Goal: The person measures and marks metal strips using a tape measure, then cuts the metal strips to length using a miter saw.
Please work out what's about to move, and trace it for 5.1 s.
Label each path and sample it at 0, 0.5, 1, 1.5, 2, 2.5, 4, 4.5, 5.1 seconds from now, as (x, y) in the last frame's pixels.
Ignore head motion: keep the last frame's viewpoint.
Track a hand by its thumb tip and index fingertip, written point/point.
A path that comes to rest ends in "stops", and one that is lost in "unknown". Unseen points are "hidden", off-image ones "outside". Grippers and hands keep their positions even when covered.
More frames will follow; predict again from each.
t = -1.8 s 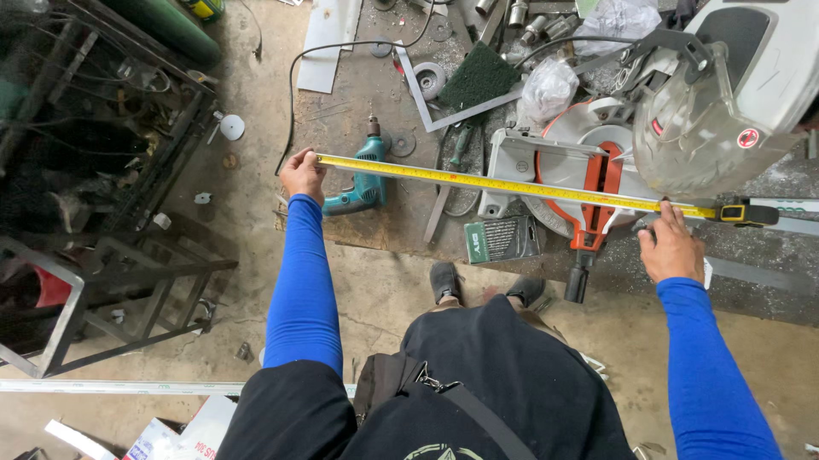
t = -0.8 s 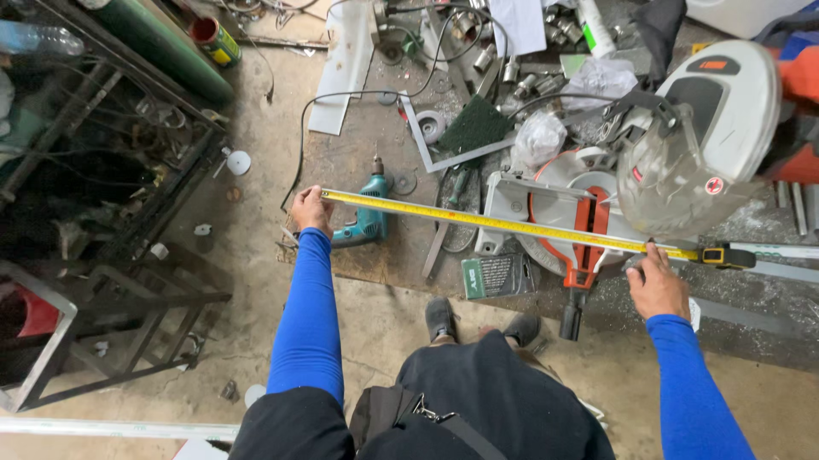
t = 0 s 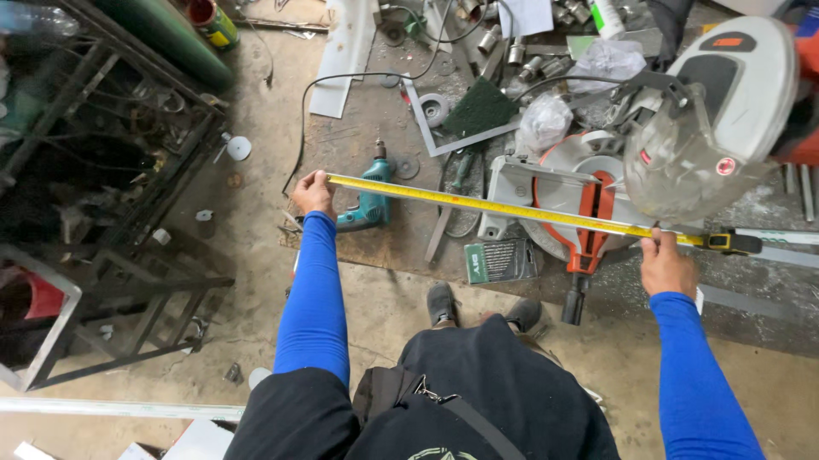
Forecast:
yellow tape measure: (537, 215) (535, 212) (514, 207) (518, 206) (526, 208) stops
long aluminium strip: (781, 256) (781, 251) (793, 255) (774, 246) (757, 254) stops
left hand: (321, 170)/(319, 170) (322, 171)/(319, 170) (318, 166)/(310, 170) (575, 244)/(581, 224) (580, 238)/(597, 220) stops
right hand: (646, 240)/(656, 233) (645, 238)/(656, 230) (636, 241)/(649, 232) (637, 239)/(646, 230) (637, 232)/(641, 230) (622, 220)/(621, 214) (615, 222)/(616, 217) (618, 218)/(618, 212) (611, 244)/(615, 239)

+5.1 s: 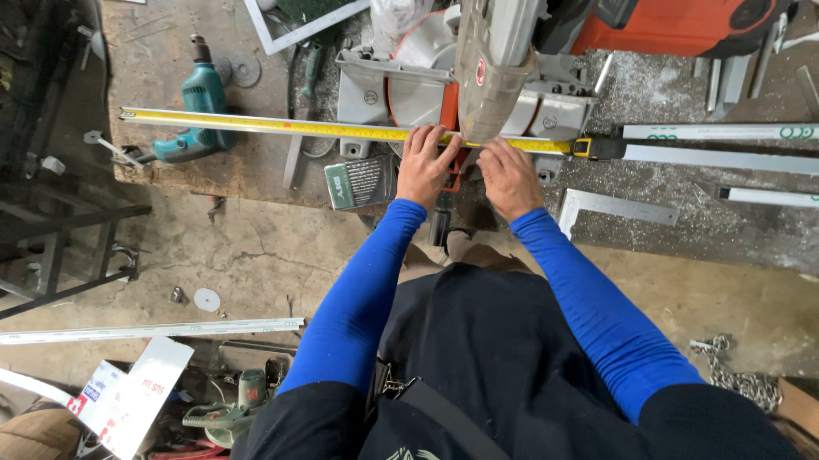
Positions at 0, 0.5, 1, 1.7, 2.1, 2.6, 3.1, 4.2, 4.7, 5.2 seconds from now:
yellow tape measure: (369, 133) (417, 126) (374, 130) (371, 128) (370, 127) (369, 126) (381, 123) (375, 130) (379, 136) (352, 146)
long aluminium strip: (640, 153) (676, 147) (677, 149) (677, 145) (679, 142) (674, 143) (693, 142) (648, 146) (634, 155) (509, 133)
left hand: (446, 160)/(459, 132) (159, 124)/(149, 131) (121, 109)/(115, 101) (120, 110)/(113, 100) (115, 110)/(111, 100) (115, 106)/(109, 98) (143, 106)/(142, 98) (110, 105)/(113, 110) (100, 105)/(109, 108) (89, 126)/(89, 122)
right hand: (481, 163)/(485, 156) (488, 156)/(493, 148) (484, 159)/(490, 144) (479, 155)/(485, 141) (479, 153)/(487, 137) (477, 153)/(485, 137) (498, 152)/(512, 137) (484, 154)/(490, 147) (486, 159)/(490, 156) (588, 127)/(596, 121)

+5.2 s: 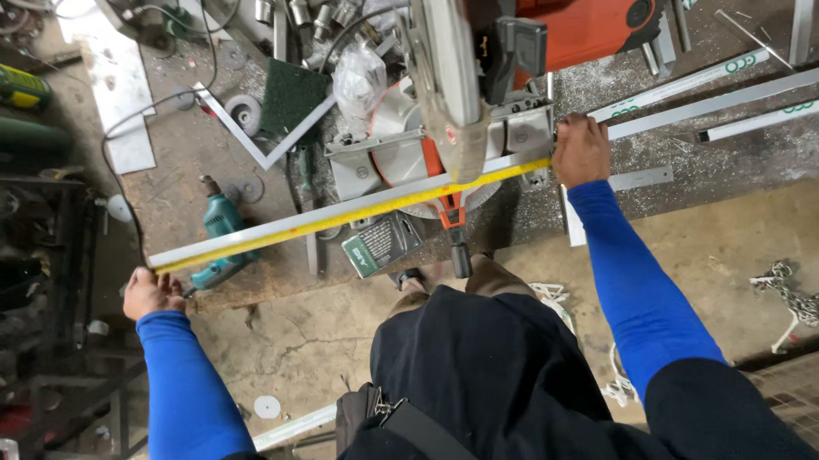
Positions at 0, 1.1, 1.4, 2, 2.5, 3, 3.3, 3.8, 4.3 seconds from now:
yellow tape measure: (365, 212) (534, 162) (625, 141) (627, 148) stops
long aluminium strip: (496, 165) (496, 165) (496, 165) (496, 165) (496, 165) (496, 165) (493, 160) (483, 165) (472, 167)
steel try square: (627, 180) (627, 180) (612, 186) (560, 254) (454, 201) (450, 190) (454, 205) (459, 222) (460, 219)
small dark marker: hidden hidden hidden hidden hidden hidden hidden (506, 169) (486, 165)
left hand: (141, 271)/(140, 267) (445, 219)/(434, 215) (464, 222)/(452, 220) (515, 241)/(493, 242) (408, 186)/(410, 182) (438, 173)/(429, 147) (440, 190)/(441, 159) (435, 195)/(451, 173) (437, 195)/(447, 177)
right hand: (564, 129)/(568, 122) (779, 137)/(757, 142) (566, 222)/(562, 225) (563, 252)/(554, 262) (505, 214)/(500, 224) (474, 222)/(473, 224) (470, 225)/(470, 228) (490, 167)/(490, 173) (473, 168)/(466, 163)

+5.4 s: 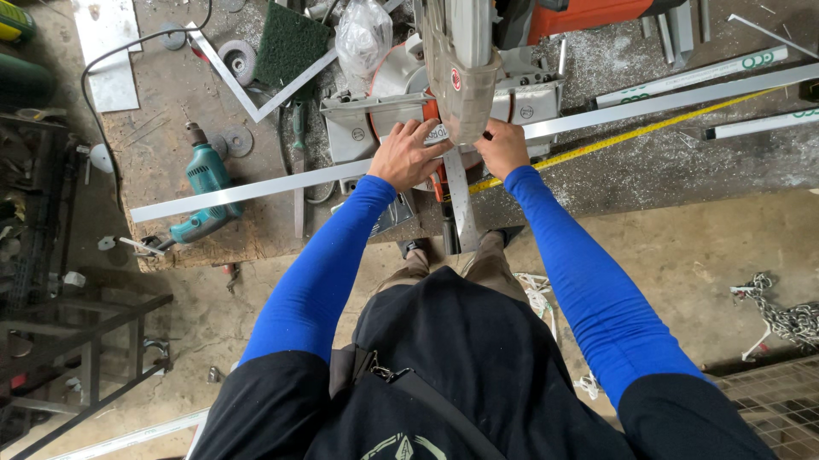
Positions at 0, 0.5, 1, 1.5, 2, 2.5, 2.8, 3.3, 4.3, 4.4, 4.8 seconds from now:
long aluminium strip: (471, 143) (471, 141) (473, 142) (497, 128) (497, 128) (497, 128) (508, 124) (541, 96) (446, 114) (446, 117) (458, 121)
steel try square: (458, 189) (459, 188) (458, 189) (446, 171) (606, 192) (619, 167) stops
small dark marker: (486, 135) (484, 139) (508, 145) hidden hidden hidden hidden hidden hidden hidden hidden
left hand: (438, 161)/(451, 142) (438, 160)/(451, 141) (437, 162)/(451, 141) (429, 181)/(429, 156) (498, 228)/(504, 216) (398, 231)/(393, 220) (355, 197)/(335, 171) (329, 136)/(324, 122) (359, 139)/(373, 112) (362, 141)/(376, 112) (367, 137)/(387, 112)
right hand: (465, 133)/(467, 126) (467, 139)/(466, 126) (493, 138)/(492, 141) (473, 196)/(469, 198) (618, 181)/(622, 178) (659, 142)/(672, 137) (653, 160)/(657, 154) (628, 135)/(634, 124) (572, 96)/(604, 78) (573, 96)/(605, 79) (641, 57)/(682, 55)

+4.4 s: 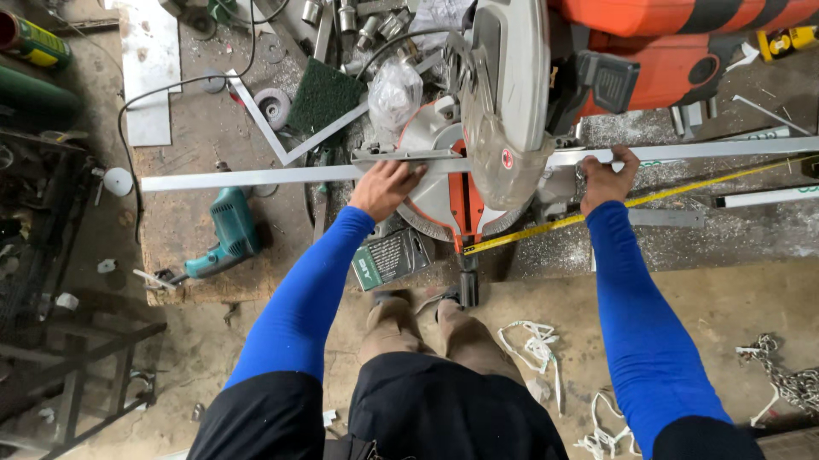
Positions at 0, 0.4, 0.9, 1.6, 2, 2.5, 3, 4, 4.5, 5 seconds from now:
long aluminium strip: (461, 165) (474, 171) (490, 165) (610, 150) (499, 159) (491, 159) (485, 162) (494, 151) stops
orange and grey miter saw: (518, 115) (518, 115) (517, 118) (530, 109) (518, 158) (521, 176) (525, 188) (529, 174) stops
left hand: (402, 188)/(419, 165) (409, 186)/(431, 167) (414, 187)/(430, 171) (415, 186)/(430, 167) (411, 187)/(429, 170) (416, 187)/(430, 169) (409, 185)/(363, 145) (413, 179)/(355, 137) stops
right hand: (588, 160)/(615, 149) (656, 139)/(690, 141) outside/(545, 19) (578, 27)/(635, 24) (548, 170)/(581, 186) (521, 238)/(552, 242) (522, 244)/(554, 245) (538, 239)/(567, 242) stops

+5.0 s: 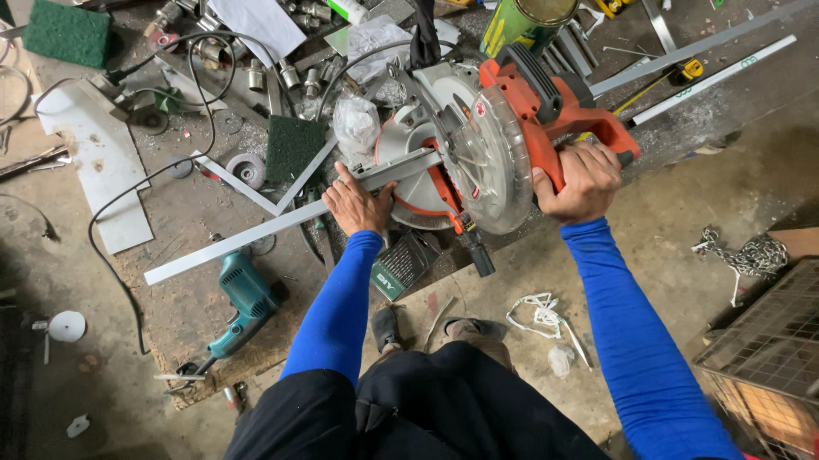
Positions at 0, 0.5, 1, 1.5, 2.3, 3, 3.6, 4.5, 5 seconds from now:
orange and grey miter saw: (489, 147) (488, 146) (490, 146) (488, 146) (481, 140) (478, 144) (481, 126) (479, 140) (479, 117)
left hand: (396, 184)/(332, 165) (396, 185)/(335, 165) (396, 187)/(337, 165) (394, 187)/(349, 164) (402, 187)/(413, 166) stops
right hand: (536, 167)/(559, 159) (536, 165)/(558, 158) (536, 167)/(561, 159) (537, 167)/(560, 162) (532, 160)/(553, 151) (525, 167)/(546, 155) (547, 121)/(566, 125) (535, 161)/(554, 156) (547, 84)/(567, 88)

